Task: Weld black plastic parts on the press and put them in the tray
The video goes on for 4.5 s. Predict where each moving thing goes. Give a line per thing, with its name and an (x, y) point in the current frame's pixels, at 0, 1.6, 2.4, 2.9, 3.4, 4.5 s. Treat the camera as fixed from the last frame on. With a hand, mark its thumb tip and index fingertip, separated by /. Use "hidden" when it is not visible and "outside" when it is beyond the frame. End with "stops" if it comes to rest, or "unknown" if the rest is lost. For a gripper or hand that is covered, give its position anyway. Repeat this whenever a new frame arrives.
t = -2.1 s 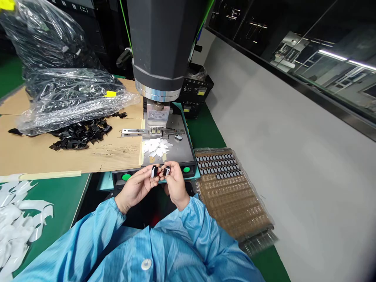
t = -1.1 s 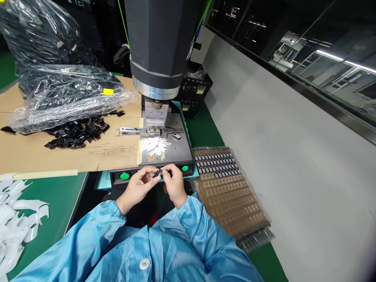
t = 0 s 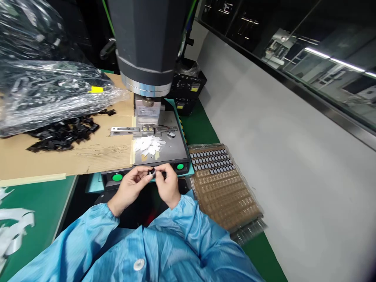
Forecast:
black and white plastic part: (149, 172) (207, 173) hidden hidden hidden hidden
right hand: (156, 172)/(154, 170) (207, 176)/(209, 172) (204, 174)/(205, 170) (171, 155)/(169, 150) (152, 152)/(150, 150) (153, 131)/(149, 129)

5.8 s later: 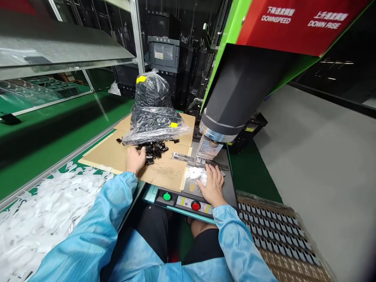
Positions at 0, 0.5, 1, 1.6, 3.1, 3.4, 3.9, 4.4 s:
black plastic part: hidden hidden hidden (149, 172) (182, 170) (199, 163) stops
black plastic piece: (119, 141) (131, 144) (143, 147) hidden hidden hidden hidden hidden
right hand: (200, 180)/(207, 165) (200, 180)/(206, 165) (200, 180)/(207, 166) (180, 173)/(177, 165) (207, 167)/(204, 162) (204, 168)/(203, 163) (212, 176)/(212, 166) (227, 215)/(225, 195)

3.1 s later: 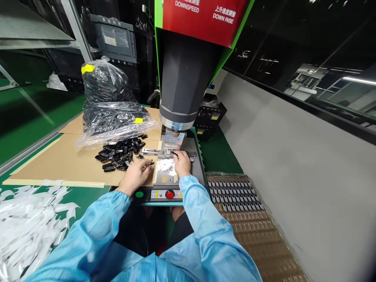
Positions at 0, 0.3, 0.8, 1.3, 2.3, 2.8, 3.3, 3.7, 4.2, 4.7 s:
black plastic part: (150, 163) (167, 153) (169, 152) (169, 152) (169, 152) (169, 152) (168, 151) (168, 162) (165, 188) (164, 188)
black plastic part: (173, 154) (172, 153) (173, 153) (173, 153) (173, 153) (173, 153) (174, 152) (180, 162) (170, 187) (170, 189)
left hand: (150, 166)/(152, 162) (168, 154)/(169, 152) (165, 162)/(163, 152) (139, 192)/(147, 176) (153, 176)/(152, 166) (166, 172)/(164, 159) (172, 154)/(171, 152) (169, 167)/(168, 162) (166, 194)/(165, 186) (165, 194)/(164, 187)
right hand: (176, 155)/(174, 151) (173, 156)/(172, 152) (181, 163)/(180, 153) (198, 192)/(194, 176) (178, 173)/(181, 161) (173, 169)/(174, 158) (172, 153)/(174, 150) (177, 166)/(179, 160) (170, 192)/(171, 182) (168, 193)/(170, 184)

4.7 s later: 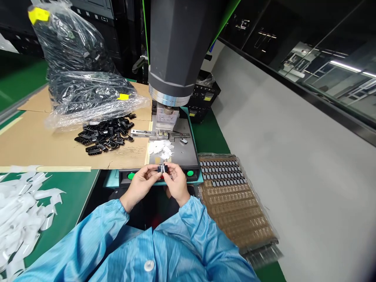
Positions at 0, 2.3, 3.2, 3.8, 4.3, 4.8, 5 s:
black plastic part: (160, 168) (211, 186) (207, 185) (208, 186) hidden hidden hidden
right hand: (163, 173)/(165, 164) (210, 189)/(212, 185) (206, 186)/(208, 184) (206, 188)/(208, 186) (203, 170)/(201, 168) (167, 160)/(166, 155) (168, 157)/(167, 156)

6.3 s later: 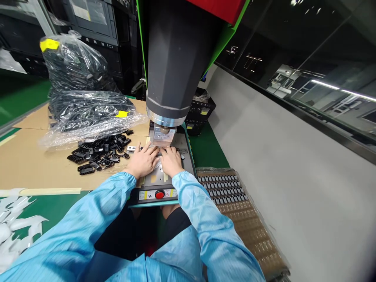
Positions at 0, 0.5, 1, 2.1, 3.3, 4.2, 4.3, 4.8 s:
black plastic part: hidden hidden (112, 158) (140, 162) (157, 148) (156, 150) stops
black plastic part: hidden hidden (125, 154) (163, 150) stops
left hand: (158, 159)/(162, 150) (135, 163)/(135, 155) (112, 163)/(111, 156) (140, 165)/(140, 160) (124, 194)/(131, 174) (149, 190)/(149, 173) (148, 189)/(148, 173) (159, 153)/(153, 144)
right hand: (160, 157)/(159, 148) (158, 157)/(157, 151) (125, 157)/(125, 153) (163, 152)/(163, 149) (191, 193)/(186, 175) (167, 181)/(167, 169) (168, 179)/(168, 168) (163, 153)/(168, 144)

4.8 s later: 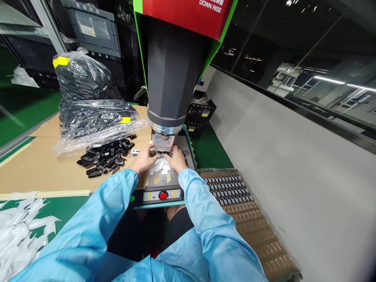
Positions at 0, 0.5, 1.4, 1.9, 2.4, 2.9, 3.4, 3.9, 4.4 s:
black plastic part: (158, 154) (158, 151) (159, 190) (154, 191) (152, 197) (154, 200) (154, 200) (150, 195) (150, 195)
black plastic part: (166, 154) (169, 151) (165, 189) (166, 190) (160, 194) (161, 197) (162, 197) (156, 196) (155, 197)
left hand: (161, 156)/(156, 146) (162, 152)/(160, 150) (160, 196)/(158, 188) (154, 191)/(154, 187) (160, 198)/(159, 192) (162, 203)/(162, 196) (162, 202)/(161, 197) (154, 196)/(158, 191) (153, 196)/(158, 191)
right hand: (166, 155)/(170, 146) (167, 153)/(168, 147) (164, 194)/(164, 184) (165, 191)/(167, 184) (162, 195)/(163, 191) (163, 196)/(164, 196) (163, 196)/(164, 196) (157, 203)/(158, 199) (156, 204)/(156, 201)

